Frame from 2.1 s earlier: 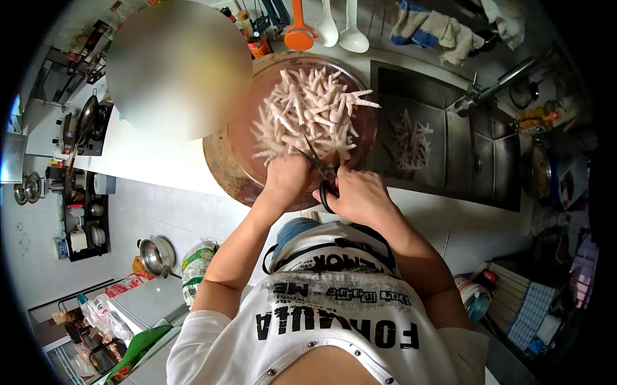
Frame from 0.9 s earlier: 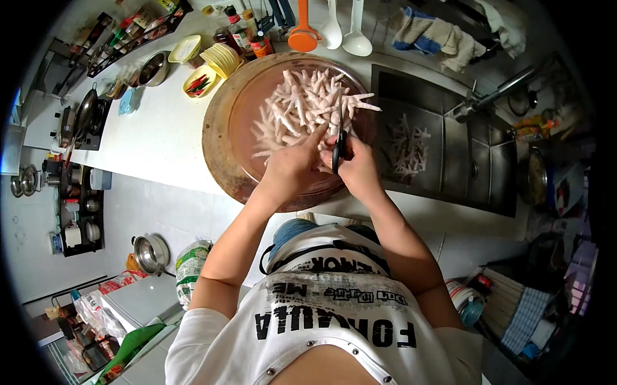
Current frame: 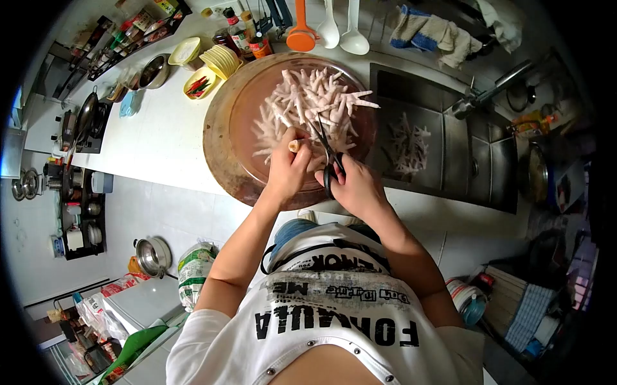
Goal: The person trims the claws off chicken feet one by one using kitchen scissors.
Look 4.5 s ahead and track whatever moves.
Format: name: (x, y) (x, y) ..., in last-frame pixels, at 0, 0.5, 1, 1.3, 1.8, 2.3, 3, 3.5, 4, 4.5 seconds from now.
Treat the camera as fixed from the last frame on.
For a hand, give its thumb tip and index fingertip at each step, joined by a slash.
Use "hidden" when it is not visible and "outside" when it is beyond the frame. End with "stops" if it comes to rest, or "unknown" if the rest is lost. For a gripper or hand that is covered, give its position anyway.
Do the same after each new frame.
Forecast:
black-handled kitchen scissors: (329, 158) (327, 164) (346, 170) (442, 145) (461, 160) (362, 154) (340, 158) (348, 166) stops
raw chicken foot: (303, 149) (307, 159) (306, 146) (394, 121) hidden hidden hidden hidden hidden hidden
raw chicken foot: hidden hidden hidden hidden hidden (295, 131) (305, 143) (314, 145) (323, 147) (322, 152)
left hand: (308, 144)/(308, 140) (314, 154)/(307, 149) (315, 144)/(309, 140) (395, 158)/(407, 122) (335, 156)/(347, 138) (305, 125)/(309, 124) (318, 140)/(319, 146) (325, 139)/(327, 149) (323, 142)/(332, 149) (320, 143)/(324, 153)
right hand: (318, 174)/(340, 174) (319, 184)/(344, 179) (335, 170)/(340, 190) (451, 147)/(428, 154) (466, 159)/(444, 165) (351, 165)/(355, 175) (337, 179)/(360, 172) (344, 181)/(362, 190) (344, 181)/(365, 181) (345, 185)/(366, 179)

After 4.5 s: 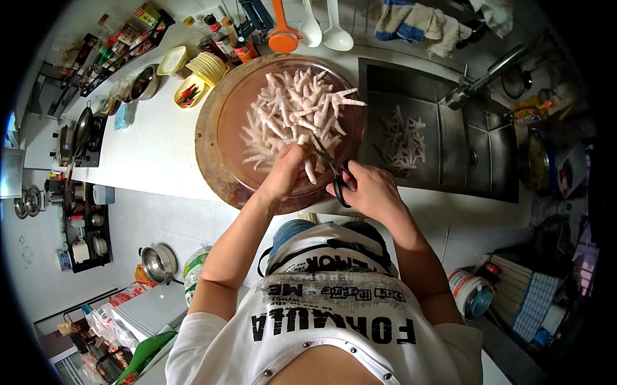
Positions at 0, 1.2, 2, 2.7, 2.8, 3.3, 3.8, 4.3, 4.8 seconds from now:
black-handled kitchen scissors: (333, 166) (356, 146) (325, 159) (330, 171) (334, 168) (327, 163) (330, 166) (398, 146) (415, 153)
raw chicken foot: (307, 157) (308, 146) (299, 151) (300, 148) (292, 144) (300, 151) (300, 152) (352, 136) hidden
left hand: (304, 148)/(309, 157) (305, 142)/(303, 140) (307, 148)/(308, 139) (307, 150)/(306, 143) (302, 143)/(301, 140) (311, 149)/(318, 150) (306, 155)/(306, 151) (355, 159)/(347, 129) (301, 131)/(297, 109)
right hand: (332, 188)/(355, 180) (332, 161)/(330, 168) (311, 179)/(335, 180) (321, 181)/(333, 196) (323, 177)/(335, 195) (318, 177)/(331, 185) (323, 181)/(347, 185) (390, 154)/(387, 170) (409, 155)/(400, 173)

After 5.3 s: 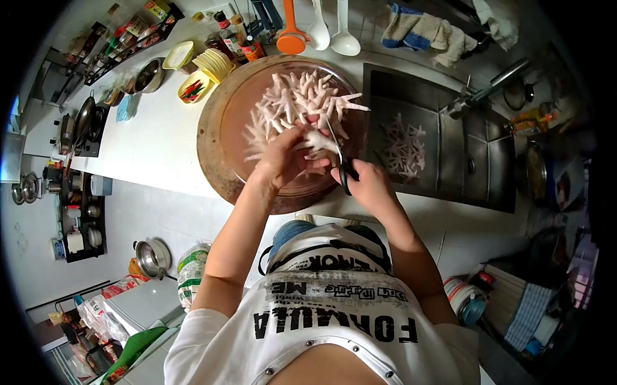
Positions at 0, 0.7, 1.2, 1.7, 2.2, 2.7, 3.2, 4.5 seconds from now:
black-handled kitchen scissors: (341, 158) (331, 165) (338, 164) (329, 163) (338, 159) (339, 146) (342, 150) (338, 171)
raw chicken foot: (316, 143) (309, 158) (311, 153) (310, 165) (315, 163) (319, 159) (313, 147) (308, 153)
left hand: (301, 122)/(317, 119) (314, 160)/(301, 156) (310, 146)/(306, 144) (319, 153)/(307, 157) (321, 150)/(311, 149) (327, 174)/(328, 151) (314, 143)/(318, 143) (310, 158)/(310, 143)
right hand: (333, 173)/(350, 181) (328, 183)/(350, 183) (328, 178)/(349, 186) (325, 179)/(349, 180) (331, 170)/(346, 180) (323, 155)/(326, 153) (331, 168)/(349, 168) (330, 186)/(349, 191)

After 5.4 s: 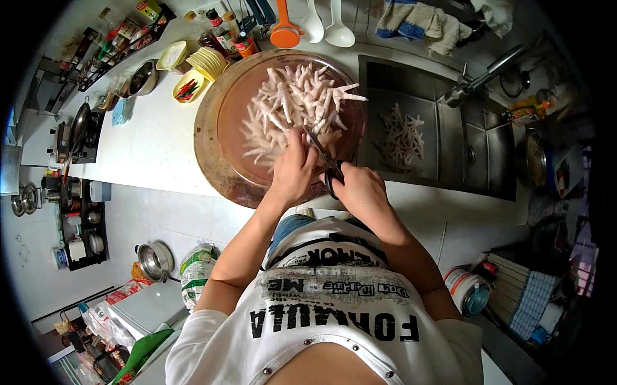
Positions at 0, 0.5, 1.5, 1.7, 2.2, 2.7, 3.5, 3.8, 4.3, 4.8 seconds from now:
black-handled kitchen scissors: (328, 162) (326, 156) (348, 149) (339, 156) (397, 139) (424, 148) (336, 150) stops
raw chicken foot: (306, 144) (303, 143) (295, 127) (290, 128) (361, 117) hidden hidden hidden hidden hidden
raw chicken foot: hidden hidden hidden hidden hidden hidden (296, 128) (291, 128) (291, 140) (292, 151)
left hand: (313, 147)/(302, 131) (308, 143)/(303, 135) (298, 132)/(295, 128) (276, 128)/(298, 148) (363, 129)/(366, 130) (273, 141)/(280, 128) (285, 115)/(300, 104) (268, 110)/(293, 102) (276, 115)/(304, 120) (293, 128)/(302, 132)
right hand: (329, 177)/(345, 178) (316, 171)/(337, 174) (336, 162)/(343, 179) (328, 171)/(345, 180) (382, 151)/(378, 160) (411, 153)/(405, 167) (328, 166)/(338, 173) stops

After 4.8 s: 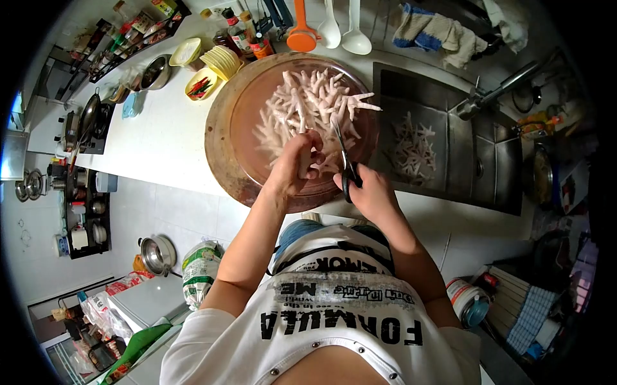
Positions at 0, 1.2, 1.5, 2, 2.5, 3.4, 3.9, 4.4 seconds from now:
black-handled kitchen scissors: (345, 162) (338, 164) (347, 158) (358, 135) (360, 132) (340, 166) (350, 161) (342, 162)
raw chicken foot: (306, 158) (308, 144) (311, 148) (322, 150) (306, 140) (309, 145) (314, 143) (317, 155)
left hand: (308, 136)/(316, 139) (318, 142)/(317, 138) (320, 149)/(320, 144) (332, 159)/(304, 113) (318, 143)/(322, 142) (323, 148)/(325, 146) (325, 143)/(330, 139) (317, 155)/(320, 143)
right hand: (337, 176)/(353, 179) (335, 178)/(353, 181) (339, 170)/(356, 175) (337, 148)/(340, 148) (343, 145)/(346, 148) (334, 181)/(351, 184) (338, 172)/(354, 183) (339, 182)/(362, 181)

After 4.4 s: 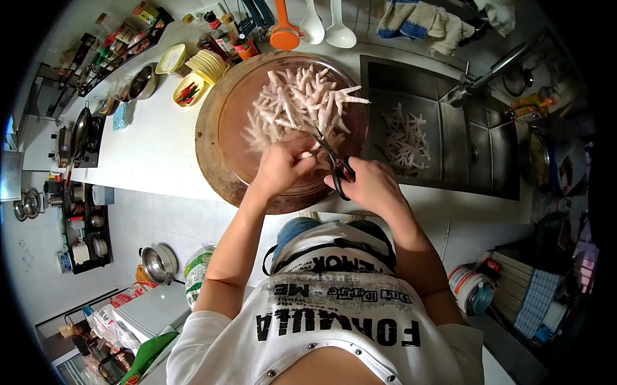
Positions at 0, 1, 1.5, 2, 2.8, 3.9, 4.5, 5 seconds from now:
black-handled kitchen scissors: (332, 158) (349, 168) (335, 164) (332, 176) (329, 167) (404, 146) (425, 144) (328, 163)
raw chicken foot: (307, 153) (302, 141) (308, 150) (301, 151) (299, 148) (369, 125) hidden hidden
left hand: (306, 154)/(308, 141) (299, 147)/(306, 142) (315, 149)/(316, 148) (308, 154)/(308, 154) (304, 147)/(306, 138) (373, 158)/(363, 117) (284, 162)/(294, 148) (276, 133)/(289, 136)
right hand: (330, 179)/(354, 176) (343, 182)/(356, 192) (326, 183)/(350, 187) (327, 191)/(350, 194) (319, 185)/(344, 190) (397, 149)/(390, 165) (416, 144)/(406, 161) (321, 182)/(344, 182)

